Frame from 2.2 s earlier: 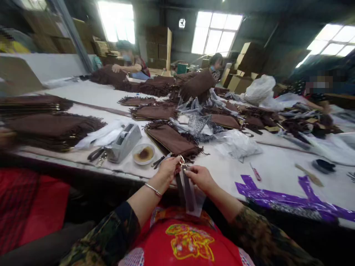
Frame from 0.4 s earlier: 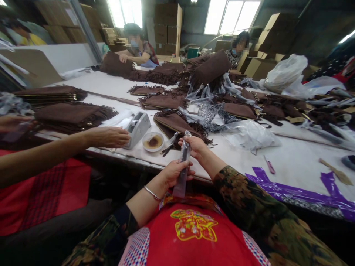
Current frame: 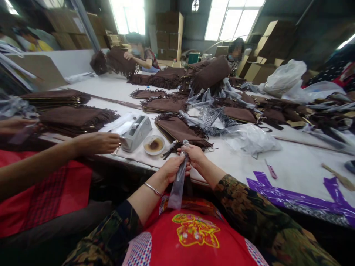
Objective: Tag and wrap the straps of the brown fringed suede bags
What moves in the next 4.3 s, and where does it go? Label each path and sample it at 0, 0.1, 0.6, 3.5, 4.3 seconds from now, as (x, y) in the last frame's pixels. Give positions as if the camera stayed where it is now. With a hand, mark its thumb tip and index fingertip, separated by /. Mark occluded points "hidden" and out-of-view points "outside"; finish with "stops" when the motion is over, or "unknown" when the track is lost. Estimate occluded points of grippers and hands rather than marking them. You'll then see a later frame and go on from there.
brown fringed suede bag with strap: (181, 132) (181, 131) (179, 132) (164, 134) (177, 135)
clear plastic strap sleeve: (179, 180) (176, 182) (176, 188) (162, 183) (176, 169)
left hand: (186, 154)/(188, 160) (187, 154)/(187, 159) (183, 156)/(185, 161) (177, 163)/(181, 170) (176, 167)/(176, 169)
right hand: (182, 146)/(182, 147) (184, 146)/(182, 149) (182, 143)/(185, 145) (160, 152)/(166, 154) (178, 162)/(176, 164)

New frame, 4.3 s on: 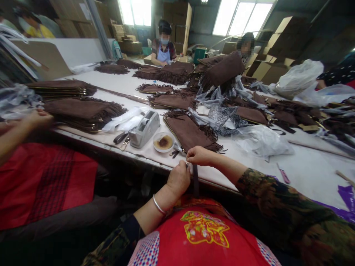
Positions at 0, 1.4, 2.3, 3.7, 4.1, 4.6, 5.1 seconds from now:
clear plastic strap sleeve: (187, 168) (183, 185) (184, 187) (201, 187) (219, 190) stops
left hand: (188, 167)/(187, 168) (190, 165)/(191, 168) (190, 166)/(191, 166) (195, 165)/(195, 171) (200, 165)/(199, 168) stops
right hand: (190, 162)/(188, 163) (193, 164)/(189, 156) (192, 164)/(191, 154) (199, 165)/(200, 168) (199, 170)/(199, 169) stops

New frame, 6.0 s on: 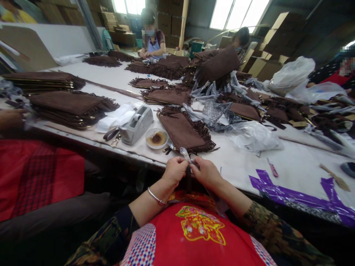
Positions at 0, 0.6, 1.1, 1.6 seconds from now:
brown fringed suede bag with strap: (183, 131) (185, 132) (187, 132) (194, 132)
clear plastic strap sleeve: (191, 163) (187, 162) (202, 193) (204, 186)
left hand: (189, 163)/(188, 164) (189, 158)/(186, 164) (190, 157)/(183, 165) (191, 136)/(185, 138)
right hand: (191, 165)/(194, 167) (190, 168)/(191, 171) (192, 164)/(190, 173) (210, 164)/(208, 165)

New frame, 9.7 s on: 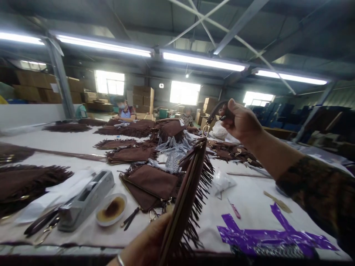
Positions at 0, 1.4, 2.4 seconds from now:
brown fringed suede bag with strap: (187, 199) (151, 172) (154, 172)
right hand: (229, 98)/(225, 111) (180, 199)/(182, 205) (182, 211)/(179, 212)

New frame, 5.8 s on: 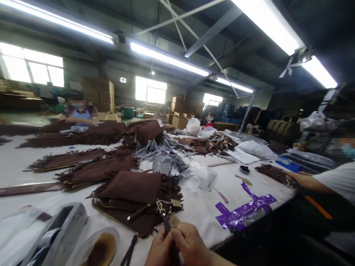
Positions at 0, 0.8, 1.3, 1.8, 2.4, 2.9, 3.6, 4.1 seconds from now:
brown fringed suede bag with strap: (136, 188) (146, 189) (146, 185) (143, 185) (148, 184) (149, 186) (150, 187) (149, 191)
clear plastic strap sleeve: hidden hidden hidden hidden (192, 194) (188, 206) (182, 223) (191, 226)
right hand: (171, 227)/(176, 242) (183, 258)/outside (179, 172)/(175, 171) (177, 172)/(177, 173) (194, 198)/(188, 196) (175, 214)/(173, 211) (175, 212)/(174, 215) (183, 214)/(184, 217)

